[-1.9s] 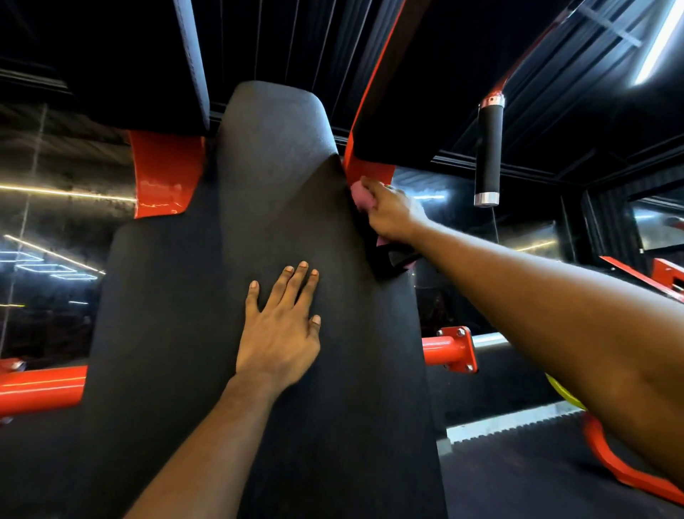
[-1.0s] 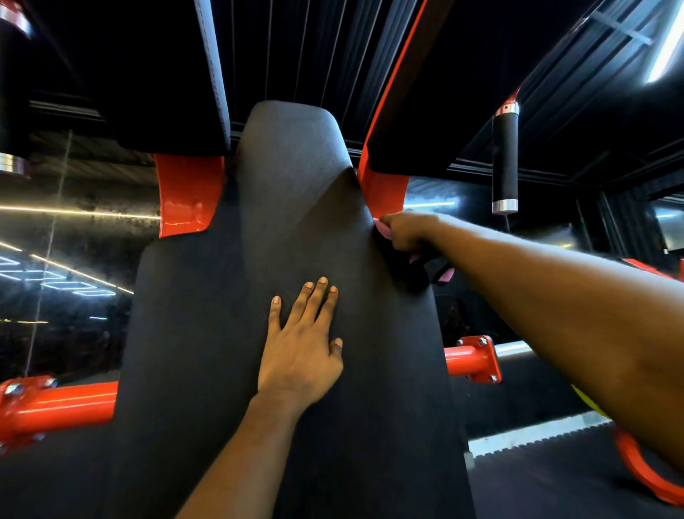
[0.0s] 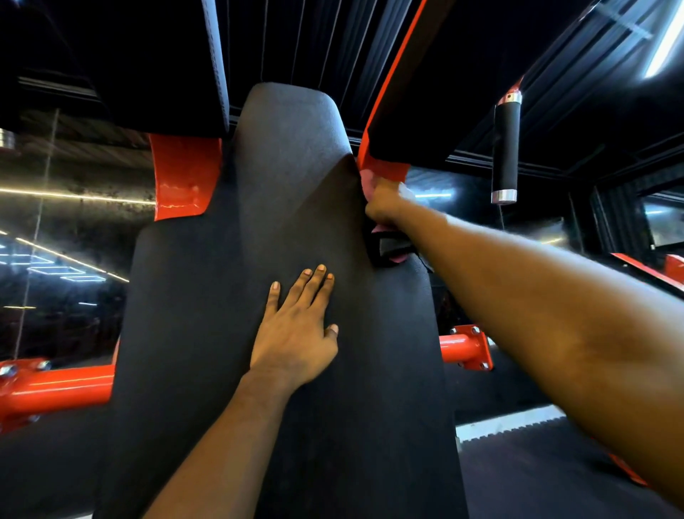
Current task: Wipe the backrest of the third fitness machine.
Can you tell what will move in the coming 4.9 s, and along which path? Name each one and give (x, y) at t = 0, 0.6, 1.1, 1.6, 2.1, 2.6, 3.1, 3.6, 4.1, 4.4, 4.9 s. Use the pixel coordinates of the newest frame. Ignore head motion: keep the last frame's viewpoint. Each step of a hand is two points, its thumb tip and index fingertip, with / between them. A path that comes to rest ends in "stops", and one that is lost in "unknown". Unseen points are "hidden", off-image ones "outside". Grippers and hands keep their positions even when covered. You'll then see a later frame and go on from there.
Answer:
pink cloth with black trim: (370, 188) (401, 268) (301, 308) (86, 140) (197, 180) (183, 192) (195, 183) (167, 198) (121, 225) (106, 310) (105, 319)
left hand: (335, 318)/(328, 265) (299, 319)/(301, 287) (296, 297)/(284, 294) (108, 184)/(48, 139) (189, 208)/(191, 164) (156, 219)/(170, 193) (176, 209)/(191, 177) (140, 231)/(153, 196) (123, 259)/(101, 224) (107, 353)/(105, 314) (108, 379)/(101, 336)
right hand: (373, 205)/(372, 192) (410, 254)/(394, 234) (322, 315)/(308, 286) (282, 303)/(298, 258) (289, 311)/(303, 272) stops

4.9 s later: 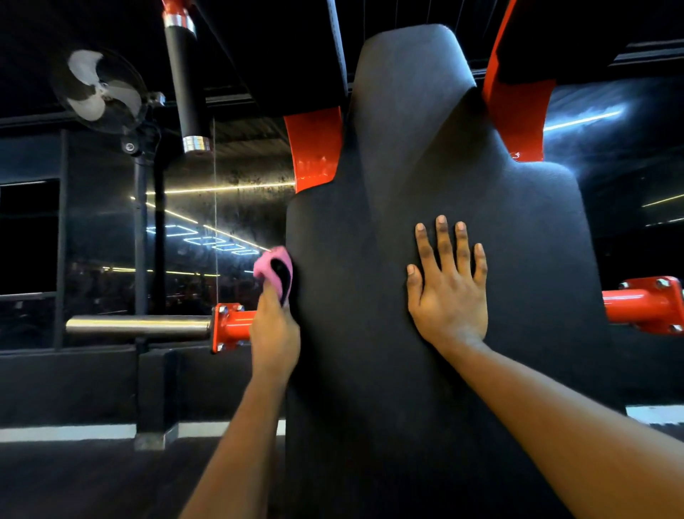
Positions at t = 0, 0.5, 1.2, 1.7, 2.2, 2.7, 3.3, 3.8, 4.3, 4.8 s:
pink cloth with black trim: (275, 273) (274, 298) (274, 424) (276, 455) (272, 476) outside (362, 420) (434, 391) (382, 423) (444, 269)
left hand: (282, 317)/(274, 286) (283, 327)/(272, 302) (282, 469)/(273, 426) (282, 510)/(276, 458) outside/(269, 487) outside/(248, 511) (298, 419)/(304, 374) (300, 414)/(308, 365) (299, 411)/(308, 364) (297, 370)/(303, 326)
right hand: (418, 267)/(430, 229) (408, 352)/(426, 308) (407, 352)/(425, 309) (416, 415)/(431, 368) (415, 412)/(430, 367) (409, 476)/(410, 430) (378, 444)/(375, 386) (449, 425)/(455, 361) (388, 468)/(355, 412) (419, 304)/(422, 251)

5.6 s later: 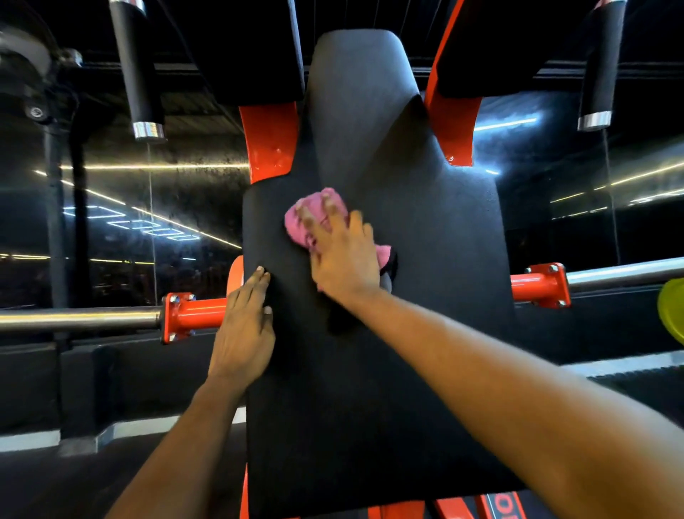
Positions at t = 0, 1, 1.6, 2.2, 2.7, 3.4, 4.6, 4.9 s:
pink cloth with black trim: (323, 225) outside outside outside outside outside hidden hidden
left hand: (264, 311)/(267, 274) (490, 462)/(532, 440) (645, 461)/(639, 447) outside outside outside unknown
right hand: (321, 255)/(307, 212) (530, 460)/(507, 430) outside outside outside unknown

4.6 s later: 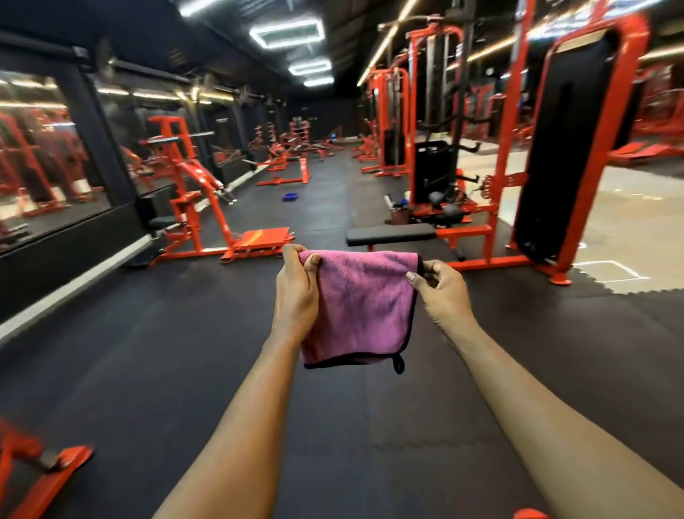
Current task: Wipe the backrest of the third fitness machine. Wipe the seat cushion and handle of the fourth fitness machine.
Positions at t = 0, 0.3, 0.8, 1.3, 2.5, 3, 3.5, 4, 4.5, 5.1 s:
pink cloth with black trim: (360, 306) (447, 264) (516, 231) (644, 217) outside outside hidden hidden hidden hidden
left hand: (317, 250)/(312, 253) (415, 213)/(409, 216) (506, 190)/(503, 188) (629, 187)/(630, 183) outside outside unknown
right hand: (411, 273)/(414, 268) (490, 242)/(495, 240) (558, 234)/(568, 216) outside outside unknown

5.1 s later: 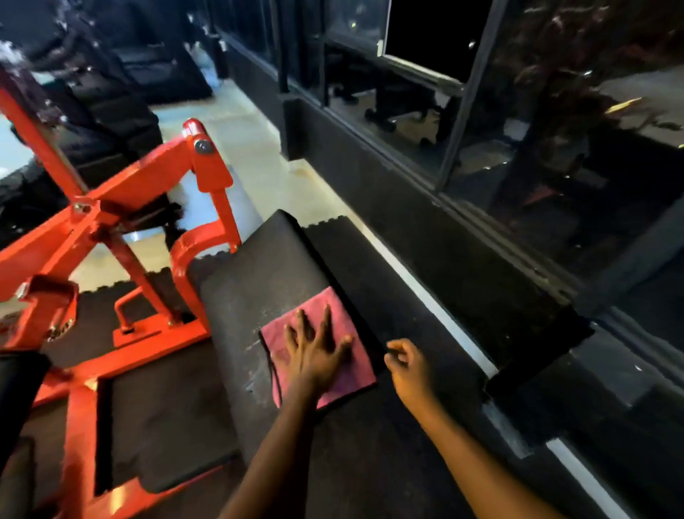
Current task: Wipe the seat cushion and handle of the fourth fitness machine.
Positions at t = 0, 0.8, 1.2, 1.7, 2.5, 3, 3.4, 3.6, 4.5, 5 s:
pink cloth with black trim: (317, 350) (318, 358) (322, 352) (309, 327) (292, 298) (276, 266) (280, 294) (274, 274) (265, 234) (255, 246)
left hand: (350, 332)/(320, 301) (347, 342)/(323, 318) (357, 337)/(331, 316) (332, 309)/(314, 293) (320, 285)/(305, 263) (304, 238)/(288, 220) (312, 290)/(297, 263) (303, 255)/(288, 235) (298, 222)/(281, 203) (279, 235)/(267, 218)
right hand: (385, 361)/(383, 354) (360, 323)/(351, 307) (362, 326)/(355, 310) (359, 323)/(349, 309) (353, 307)/(346, 293) (339, 290)/(336, 279) (326, 272)/(325, 263) (318, 263)/(317, 252) stops

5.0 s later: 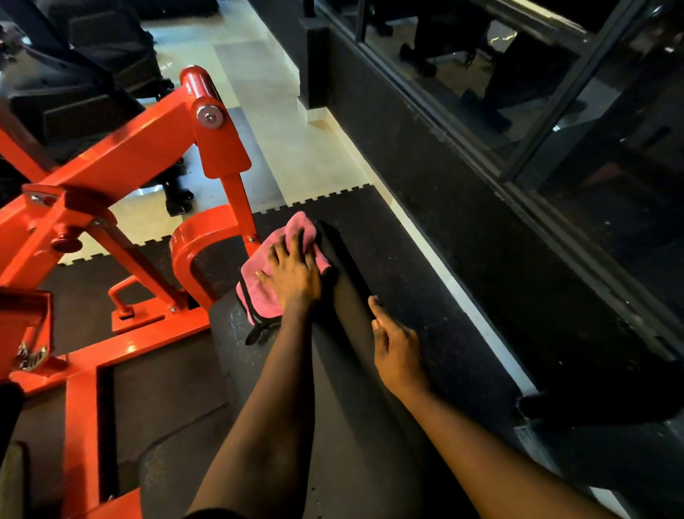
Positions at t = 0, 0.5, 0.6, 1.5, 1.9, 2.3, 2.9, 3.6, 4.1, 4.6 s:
pink cloth with black trim: (282, 272) (305, 311) (304, 300) (247, 303) (271, 327) (277, 298) (255, 333) (259, 367) (271, 365) (287, 434)
left hand: (315, 258)/(299, 231) (351, 304)/(333, 268) (351, 284)/(330, 251) (277, 282)/(264, 265) (302, 307)/(288, 279) (304, 265)/(288, 242) (279, 300)/(268, 283) (277, 339)/(253, 326) (296, 329)/(272, 311) (310, 405)/(287, 375)
right hand: (375, 322)/(373, 299) (377, 321)/(374, 301) (376, 320)/(373, 298) (353, 297)/(357, 274) (353, 298)/(357, 276) (355, 296)/(359, 272) (354, 296)/(357, 274) (356, 296)/(358, 272) (355, 295)/(357, 273) (349, 299)/(353, 274)

